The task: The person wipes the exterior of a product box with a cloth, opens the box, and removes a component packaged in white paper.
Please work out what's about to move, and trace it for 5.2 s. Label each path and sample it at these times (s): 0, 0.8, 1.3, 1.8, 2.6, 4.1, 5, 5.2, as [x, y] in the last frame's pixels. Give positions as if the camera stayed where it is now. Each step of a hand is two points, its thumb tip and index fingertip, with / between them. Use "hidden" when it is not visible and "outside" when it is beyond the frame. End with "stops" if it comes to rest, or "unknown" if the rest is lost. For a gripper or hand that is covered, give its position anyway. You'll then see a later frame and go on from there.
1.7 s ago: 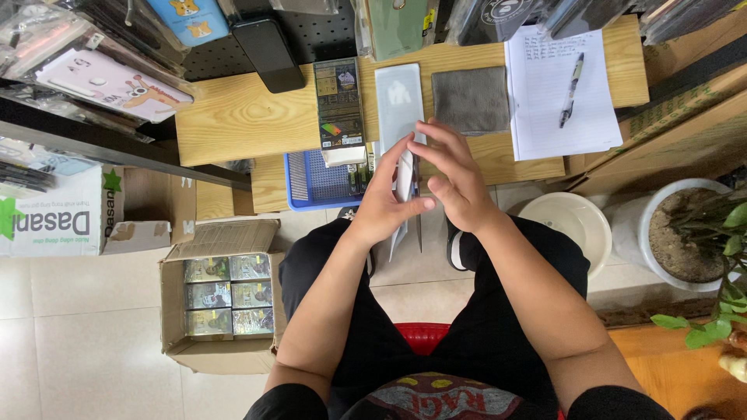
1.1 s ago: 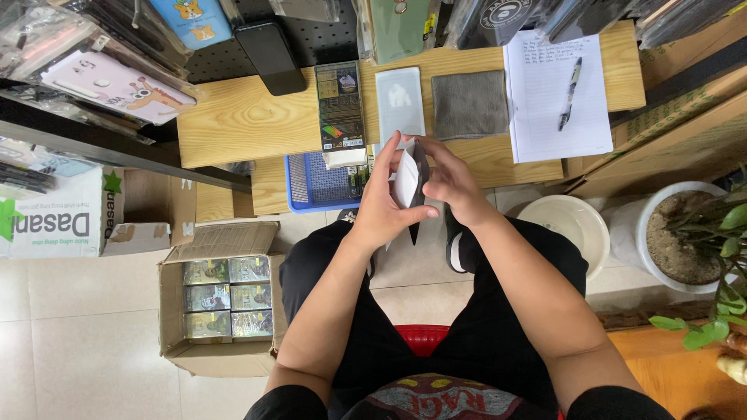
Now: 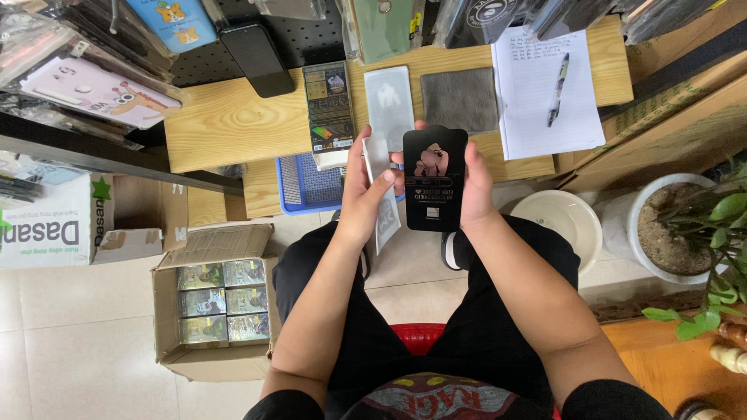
black glass screen protector with gorilla print: [434, 177] [431, 174] [431, 179] [434, 177] [430, 177] [424, 174] [395, 176] [394, 177]
white paper sleeve: [383, 194] [386, 195] [380, 198] [386, 197] [384, 200] [379, 172] [401, 240] [402, 241]
left hand: [394, 178]/[369, 134] [393, 168]/[375, 133] [391, 168]/[370, 143] [394, 168]/[385, 141] [391, 168]/[389, 147] [391, 175]/[377, 145] [367, 166]/[416, 165] [358, 170]/[421, 178]
right hand: [468, 152]/[429, 139] [464, 124]/[424, 144] [460, 157]/[414, 146] [466, 134]/[423, 150] [461, 133]/[403, 149] [443, 151]/[420, 126] [428, 173]/[426, 136] [426, 179]/[428, 135]

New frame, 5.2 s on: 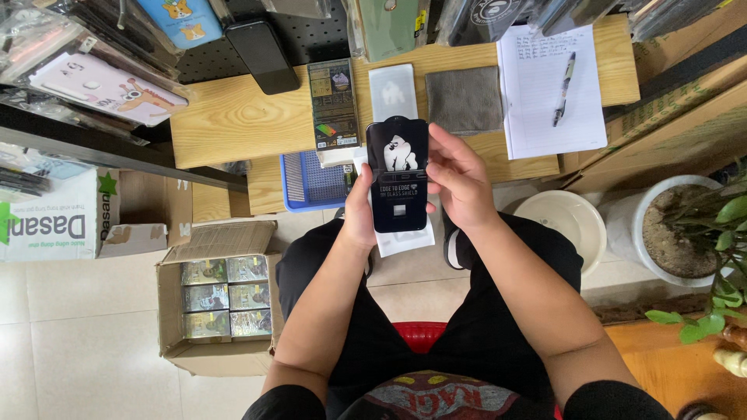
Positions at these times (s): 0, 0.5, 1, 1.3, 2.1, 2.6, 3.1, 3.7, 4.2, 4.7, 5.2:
black glass screen protector with gorilla print: [398, 174] [398, 180] [398, 179] [410, 186] [471, 185] [459, 191] [495, 157] [478, 155] [455, 155] [419, 166] hidden
white paper sleeve: [405, 238] [404, 242] [405, 244] [407, 251] [404, 200] [402, 206] [408, 223] [412, 239] [437, 245] [413, 219] [404, 211]
left hand: [363, 166]/[425, 175] [367, 172]/[423, 176] [363, 171]/[422, 174] [383, 173]/[435, 177] [407, 179]/[411, 194] [418, 200]/[416, 193] [423, 192]/[416, 208] [436, 218]/[438, 219] [441, 209]/[447, 203] [419, 182]/[418, 185] [402, 173]/[403, 178]
right hand: [430, 176]/[433, 133] [432, 184]/[430, 143] [430, 180]/[426, 138] [441, 178]/[429, 126] [504, 141]/[447, 113] [454, 166]/[424, 134] [552, 108]/[491, 96] [529, 103]/[470, 96] [504, 113]/[453, 94] [445, 146]/[416, 137] [410, 180]/[400, 166]

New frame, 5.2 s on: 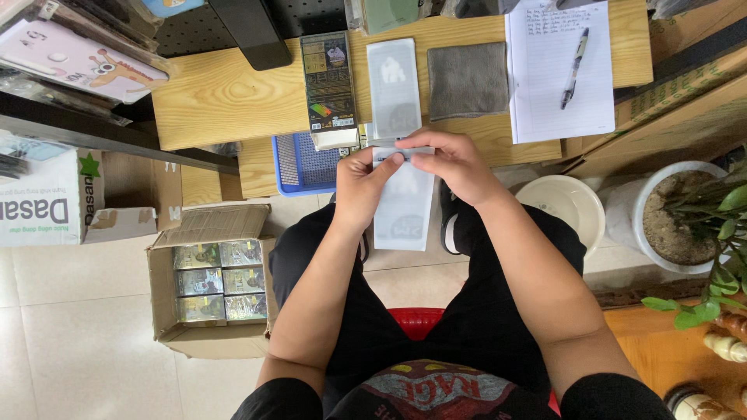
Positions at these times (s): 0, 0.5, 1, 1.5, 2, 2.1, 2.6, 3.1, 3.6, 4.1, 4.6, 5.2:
white paper sleeve: [404, 199] [408, 185] [394, 165] [402, 139] [402, 140] [401, 137] [398, 130] [385, 132] [404, 138] [401, 136] [399, 137] [410, 110]
left hand: [402, 159]/[403, 164] [419, 172]/[416, 162] [385, 156]/[372, 147] [393, 151]/[362, 125] [394, 152]/[358, 134] [394, 150]/[357, 128] [367, 143]/[352, 129] [350, 139]/[315, 110] [400, 151]/[360, 133] [393, 149]/[355, 135] [373, 143]/[364, 133] [337, 133]/[330, 131]
right hand: [411, 166]/[400, 152] [420, 160]/[420, 139] [400, 187]/[400, 164] [415, 143]/[438, 133] [405, 151]/[447, 131] [408, 147]/[445, 131] [435, 133]/[449, 121] [410, 151]/[419, 117] [406, 148]/[443, 135] [407, 142]/[437, 137] [429, 137]/[434, 129] [441, 125]/[447, 128]

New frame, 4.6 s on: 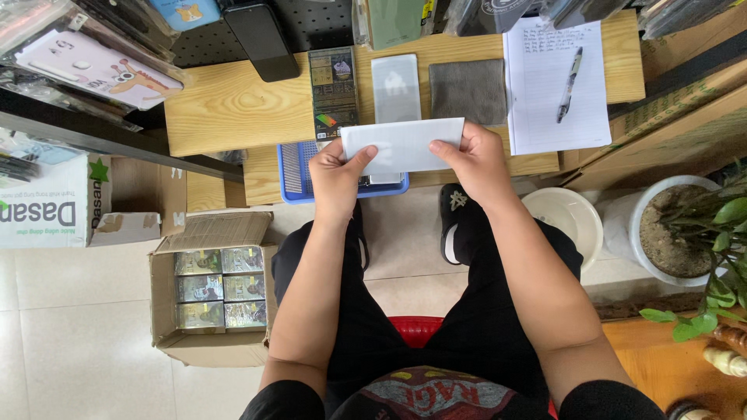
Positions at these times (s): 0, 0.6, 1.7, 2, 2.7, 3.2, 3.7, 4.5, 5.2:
white paper sleeve: [403, 146] [415, 123] [309, 108] [296, 98] [318, 49] stops
white paper sleeve: [396, 90] [396, 90] [396, 90] [396, 90] [396, 90] [396, 90] [392, 101] [404, 100] [384, 124]
left hand: [377, 152]/[368, 143] [342, 143]/[336, 141] [346, 201]/[333, 184] [343, 207]/[332, 190] [342, 206]/[335, 198] [378, 209]/[348, 199] [387, 250]/[352, 241] [395, 260]/[354, 257] [357, 168]/[319, 181]
right hand: [431, 147]/[436, 140] [442, 136]/[448, 139] [347, 150]/[335, 137] [346, 147]/[331, 131] [357, 155]/[355, 134] [415, 151]/[426, 145] [400, 141]/[426, 152] [428, 135]/[431, 144] [439, 146]/[439, 152]

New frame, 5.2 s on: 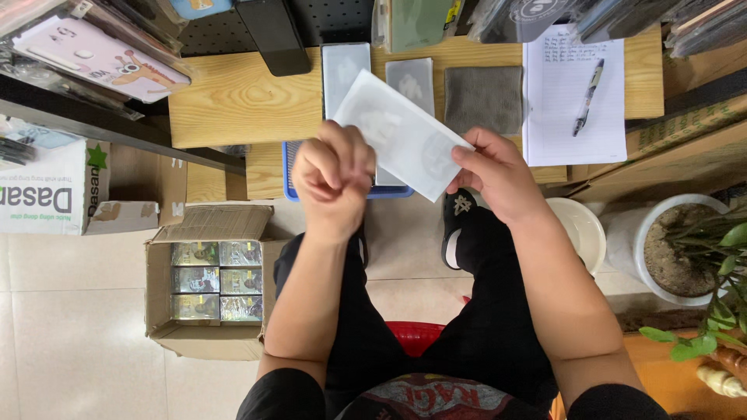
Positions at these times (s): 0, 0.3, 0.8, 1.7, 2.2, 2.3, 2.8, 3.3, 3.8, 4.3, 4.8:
white paper sleeve: [403, 134] [365, 121] [357, 126] [376, 128] [390, 137] [389, 138] [394, 143] [409, 157] [462, 208] [469, 216] [456, 223]
black glass screen protector with gorilla print: hidden hidden hidden hidden hidden hidden [389, 77] [413, 82] [489, 136] [523, 128] [496, 142]
left hand: [373, 181]/[333, 193] [348, 143]/[360, 115] [315, 120]/[406, 117] [342, 122]/[417, 124] [341, 125]/[426, 127] [339, 124]/[424, 129] [349, 131]/[437, 142] [373, 136]/[444, 157] [428, 170]/[502, 218] [446, 190]/[506, 224] [437, 171]/[508, 193]
right hand: [455, 157]/[455, 163] [425, 167]/[426, 169] [481, 195]/[505, 166] [495, 233]/[534, 218] [469, 180]/[482, 184] [438, 173]/[443, 173] [400, 198]/[401, 205] [476, 145]/[456, 135] [540, 165]/[473, 117] [595, 108]/[539, 74] [564, 95]/[521, 71]

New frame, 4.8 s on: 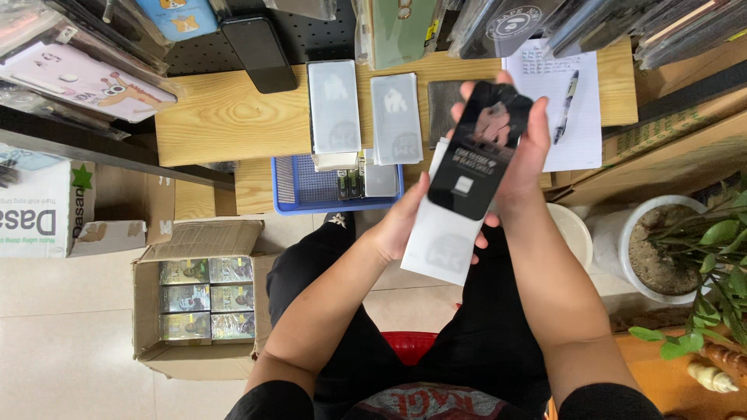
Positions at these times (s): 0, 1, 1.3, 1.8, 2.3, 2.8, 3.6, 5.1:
white paper sleeve: [444, 231] [397, 120] [384, 115] [350, 87] [354, 106] [364, 116] [369, 111] [385, 115]
black glass screen protector with gorilla print: [480, 150] [420, 182] [410, 176] [364, 154] [385, 164] [397, 167] [396, 169] [403, 175]
left hand: [424, 181]/[493, 200] [383, 151]/[451, 179] [384, 148]/[436, 158] [317, 127]/[391, 134] [345, 126]/[410, 135] [366, 138]/[421, 142] [368, 135]/[412, 139] [374, 132]/[422, 143]
right hand: [542, 105]/[500, 83] [454, 173]/[447, 111] [436, 196]/[416, 138] [381, 254]/[351, 210] [401, 227]/[375, 182] [424, 204]/[411, 145] [405, 210]/[382, 167] [404, 212]/[381, 170]

